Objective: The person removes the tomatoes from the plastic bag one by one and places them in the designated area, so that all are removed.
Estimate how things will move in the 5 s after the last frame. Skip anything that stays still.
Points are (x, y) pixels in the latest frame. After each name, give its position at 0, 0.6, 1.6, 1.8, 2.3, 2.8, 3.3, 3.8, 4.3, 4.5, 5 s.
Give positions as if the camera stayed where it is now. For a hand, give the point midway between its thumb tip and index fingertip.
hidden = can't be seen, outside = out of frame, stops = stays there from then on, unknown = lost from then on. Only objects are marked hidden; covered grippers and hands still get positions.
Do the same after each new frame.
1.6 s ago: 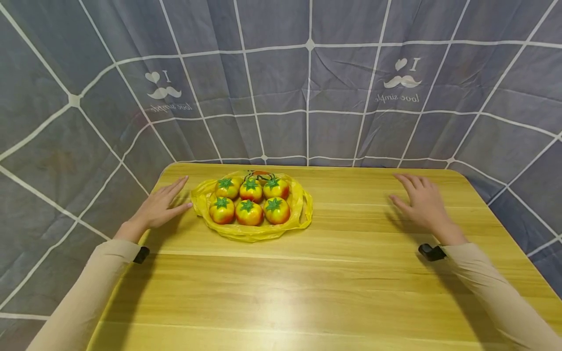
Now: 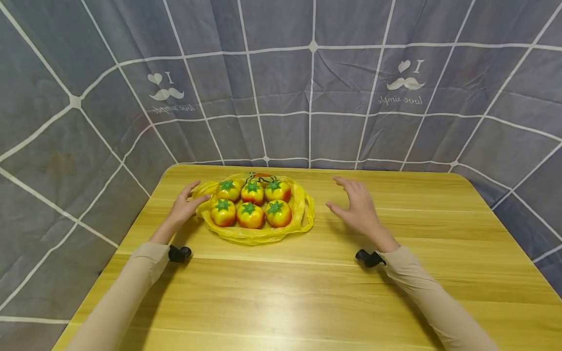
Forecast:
yellow-red tomato: (278, 214) (278, 214) (278, 214) (278, 214) (278, 214) (278, 212) (278, 213) (279, 212) (280, 211) (281, 210) (291, 207)
left hand: (200, 187) (205, 193) stops
right hand: (328, 191) (303, 194) (278, 205) (275, 208) (273, 211) (273, 213) (274, 213) (275, 213) (276, 212) (278, 210) (287, 208)

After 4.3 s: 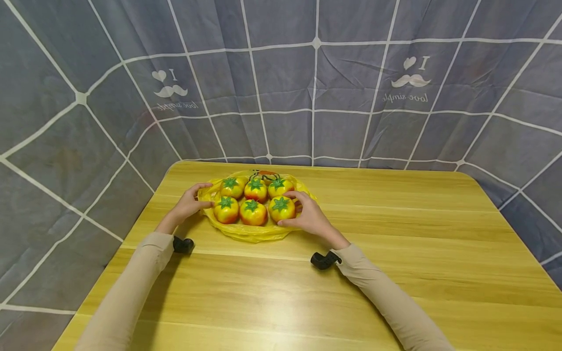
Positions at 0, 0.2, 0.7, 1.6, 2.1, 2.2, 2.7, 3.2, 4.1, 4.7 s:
yellow-red tomato: (282, 209) (283, 207) (293, 205) (320, 201) (330, 199) (332, 198) (333, 194) (331, 193) stops
right hand: (278, 210) (280, 208) (289, 205) (317, 200) (327, 198) (329, 197) (331, 193) (330, 191) (331, 189) (334, 185)

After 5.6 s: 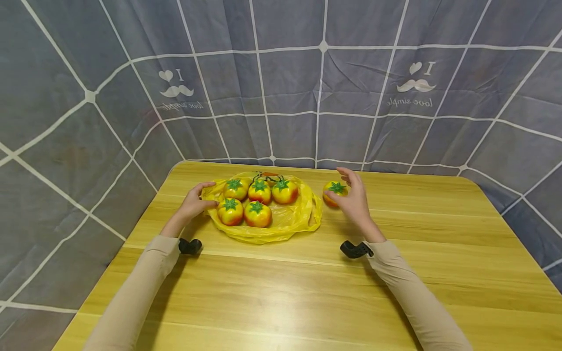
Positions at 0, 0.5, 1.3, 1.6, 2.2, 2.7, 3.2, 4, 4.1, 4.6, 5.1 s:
right hand: (328, 179) (313, 176) (287, 177) (281, 181) (278, 184) (280, 186) (281, 188) stops

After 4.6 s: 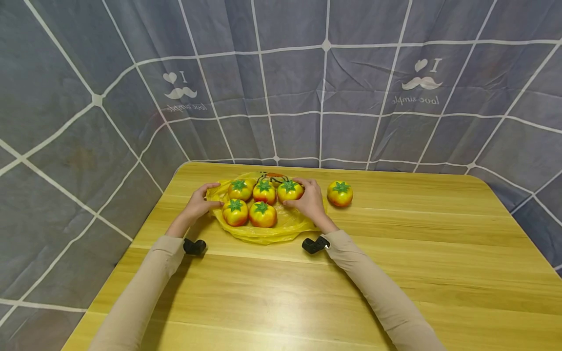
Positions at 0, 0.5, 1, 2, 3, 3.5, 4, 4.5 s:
yellow-red tomato: (290, 191) (292, 192) (297, 192) (318, 192) (347, 192) (360, 195) (370, 196) (371, 196)
right hand: (286, 191) (288, 191) (292, 192) (313, 192) (344, 192) (357, 195) (367, 197) (369, 196)

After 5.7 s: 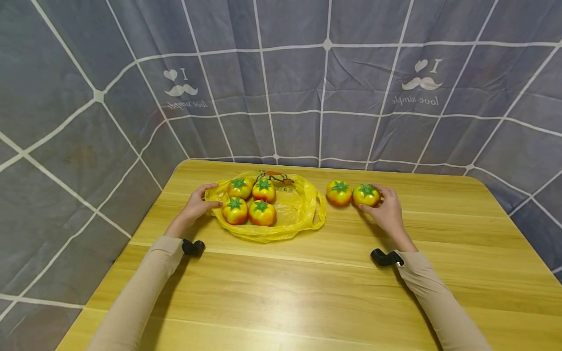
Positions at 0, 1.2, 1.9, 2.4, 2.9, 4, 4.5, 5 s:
right hand: (365, 196) (368, 192) (348, 192) (327, 195) (309, 195) (275, 196) (264, 199) (258, 203)

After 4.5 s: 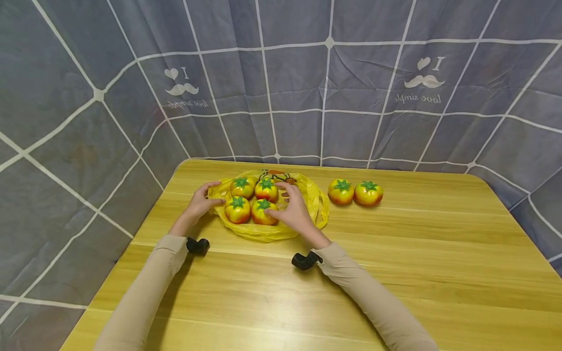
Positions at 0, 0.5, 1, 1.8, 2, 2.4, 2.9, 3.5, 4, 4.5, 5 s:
yellow-red tomato: (264, 212) (264, 212) (264, 212) (265, 210) (265, 210) (266, 211) (270, 210) (280, 208) (292, 206) (305, 205) (317, 204)
right hand: (267, 198) (261, 202) (259, 207) (259, 211) (259, 212) (259, 212) (264, 211) (274, 208) (287, 207) (299, 206) (311, 205)

